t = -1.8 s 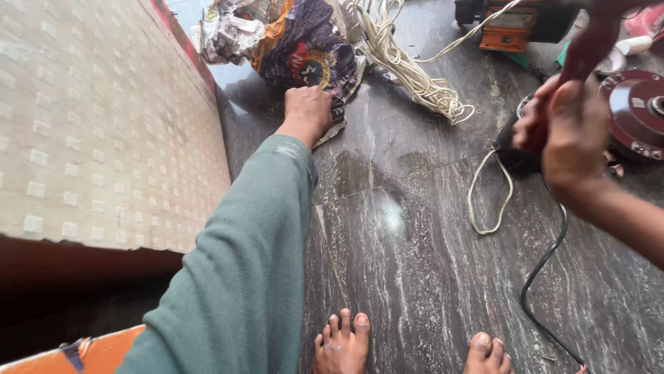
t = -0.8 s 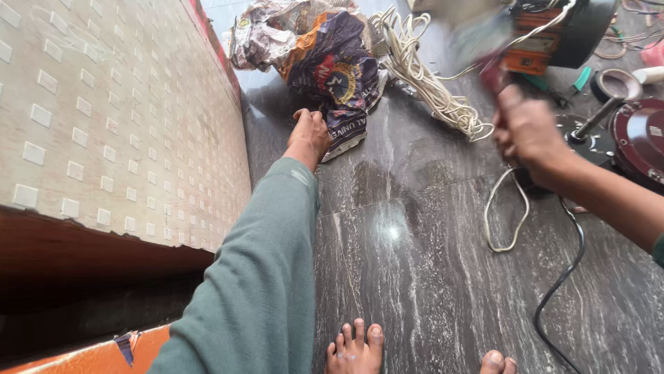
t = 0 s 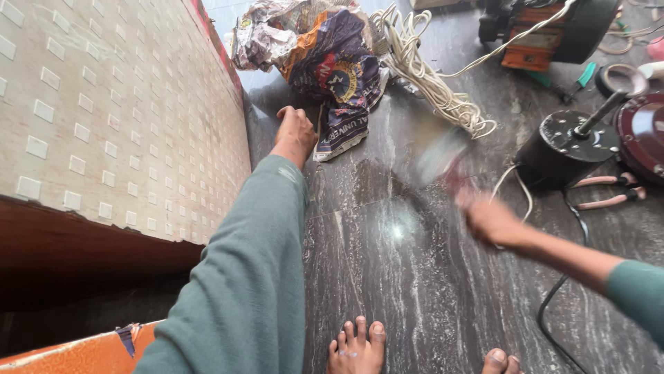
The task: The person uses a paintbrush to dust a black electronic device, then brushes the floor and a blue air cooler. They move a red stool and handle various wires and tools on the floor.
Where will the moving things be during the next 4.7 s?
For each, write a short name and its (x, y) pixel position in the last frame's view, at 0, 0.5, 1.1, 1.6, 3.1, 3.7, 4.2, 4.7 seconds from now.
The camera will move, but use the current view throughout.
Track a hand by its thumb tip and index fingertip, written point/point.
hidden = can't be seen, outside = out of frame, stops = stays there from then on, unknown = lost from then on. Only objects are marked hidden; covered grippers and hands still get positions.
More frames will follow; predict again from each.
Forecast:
red-handled paintbrush: (452, 175) (468, 121) (527, 118) (522, 118) (487, 211) (579, 257) outside outside
left hand: (305, 142)/(302, 137) (315, 144)/(314, 138) (344, 134)/(339, 132) (349, 129)/(344, 127) (466, 168)/(459, 158) outside outside outside
right hand: (460, 190)/(472, 223) (502, 167)/(514, 158) (566, 186)/(579, 170) (537, 261)/(532, 246) (505, 227)/(492, 212) (580, 248)/(572, 251) outside outside

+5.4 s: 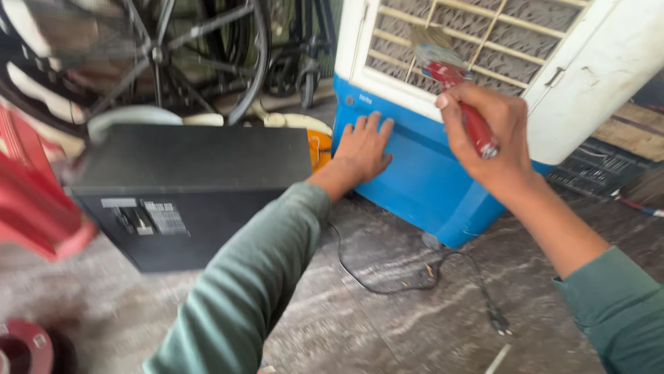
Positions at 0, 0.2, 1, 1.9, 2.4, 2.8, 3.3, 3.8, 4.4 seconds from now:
red-handled paintbrush: (454, 88) (502, 97) (486, 110) (501, 121) (469, 120) (516, 118) (457, 119) (509, 137) (518, 82)
left hand: (388, 160)/(390, 122) (382, 169)/(368, 134) (400, 232)/(384, 195) (407, 216)/(393, 179) (387, 227)/(383, 187) (386, 227)/(382, 188) (390, 228)/(387, 188) (388, 231)/(388, 194) (385, 234)/(385, 199)
right hand: (450, 101)/(449, 106) (492, 108)/(491, 119) (464, 126)/(469, 120) (487, 127)/(490, 125) (472, 136)/(470, 132) (484, 133)/(486, 128) (450, 126)/(449, 122) (486, 140)/(480, 139) (499, 96)/(495, 100)

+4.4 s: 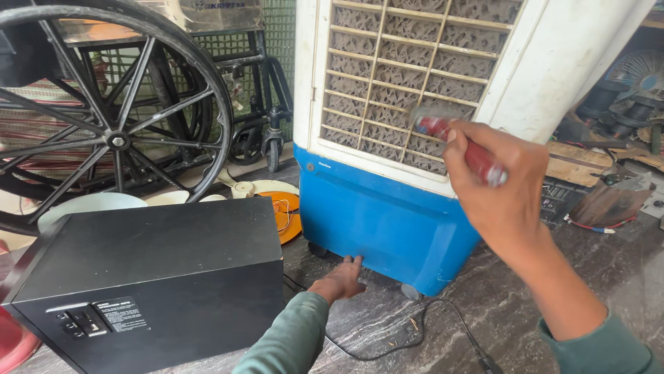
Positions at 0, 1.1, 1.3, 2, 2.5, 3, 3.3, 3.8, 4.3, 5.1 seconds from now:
red-handled paintbrush: (451, 137) (415, 154) (441, 150) (442, 178) (469, 185) (423, 176) (422, 152) (412, 99) (454, 128) (464, 160)
left hand: (365, 290)/(360, 252) (367, 286)/(363, 250) (362, 289)/(359, 254) (344, 304)/(343, 274) (359, 324)/(359, 294) (402, 370)/(403, 331) (421, 352)/(419, 305) (371, 116)/(354, 89) (382, 113)/(361, 99) (383, 119)/(372, 97)
right hand: (438, 150)/(436, 153) (398, 150)/(400, 148) (416, 141)/(428, 147) (430, 180)/(429, 171) (462, 188)/(460, 176) (406, 169)/(404, 149) (399, 139)/(403, 132) (403, 104)/(409, 113) (430, 144)/(417, 122) (445, 155)/(440, 160)

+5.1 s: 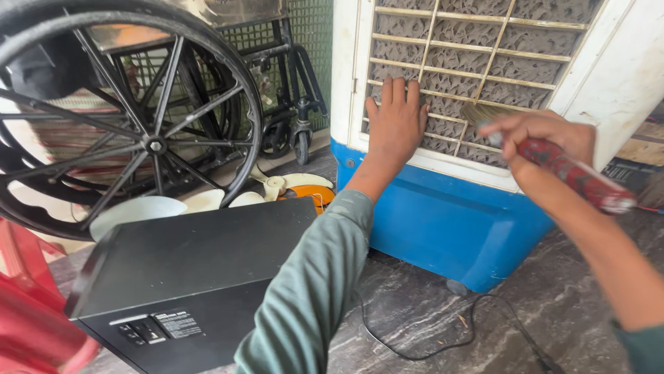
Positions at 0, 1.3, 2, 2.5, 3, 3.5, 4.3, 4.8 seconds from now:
red-handled paintbrush: (534, 151) (491, 111) (552, 86) (551, 75) (477, 96) (507, 104) (480, 116) (534, 114)
left hand: (426, 106)/(414, 83) (411, 122)/(412, 85) (411, 123)/(412, 86) (412, 124)/(411, 83) (408, 124)/(411, 85) (410, 127)/(415, 83) (411, 129)/(414, 84) (409, 123)/(415, 81)
right hand: (508, 146)/(504, 152) (486, 107)/(478, 113) (500, 102)/(512, 93) (513, 95)/(541, 84) (460, 105)/(461, 103) (487, 99)/(485, 103) (462, 113)/(474, 114) (503, 99)/(494, 106)

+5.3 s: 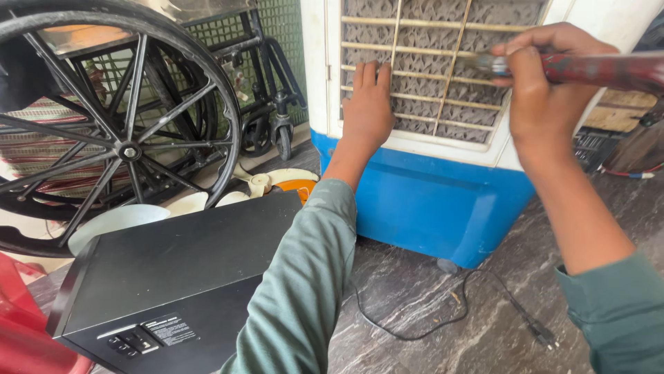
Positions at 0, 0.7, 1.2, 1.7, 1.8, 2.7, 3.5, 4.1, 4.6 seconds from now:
red-handled paintbrush: (539, 68) (514, 53) (515, 82) (520, 91) (521, 77) (508, 112) (560, 99) (510, 138) (434, 347)
right hand: (516, 57)/(503, 63) (467, 50)/(462, 62) (481, 58)/(476, 65) (481, 75)/(476, 86) (489, 63)/(484, 73) (467, 114)/(466, 123) (520, 93)/(516, 98) (476, 131)/(480, 136) (429, 360)/(444, 345)

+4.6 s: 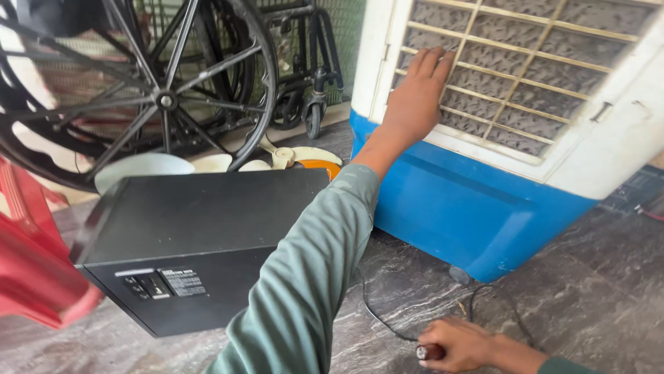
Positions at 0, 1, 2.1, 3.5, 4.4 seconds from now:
red-handled paintbrush: (431, 352) outside outside (267, 359) outside
left hand: (431, 92)/(456, 43) (363, 301)/(386, 299) (374, 339)/(380, 335) outside/(232, 373) outside
right hand: (423, 363)/(441, 352) outside outside/(402, 370) (290, 349)/(287, 340) outside

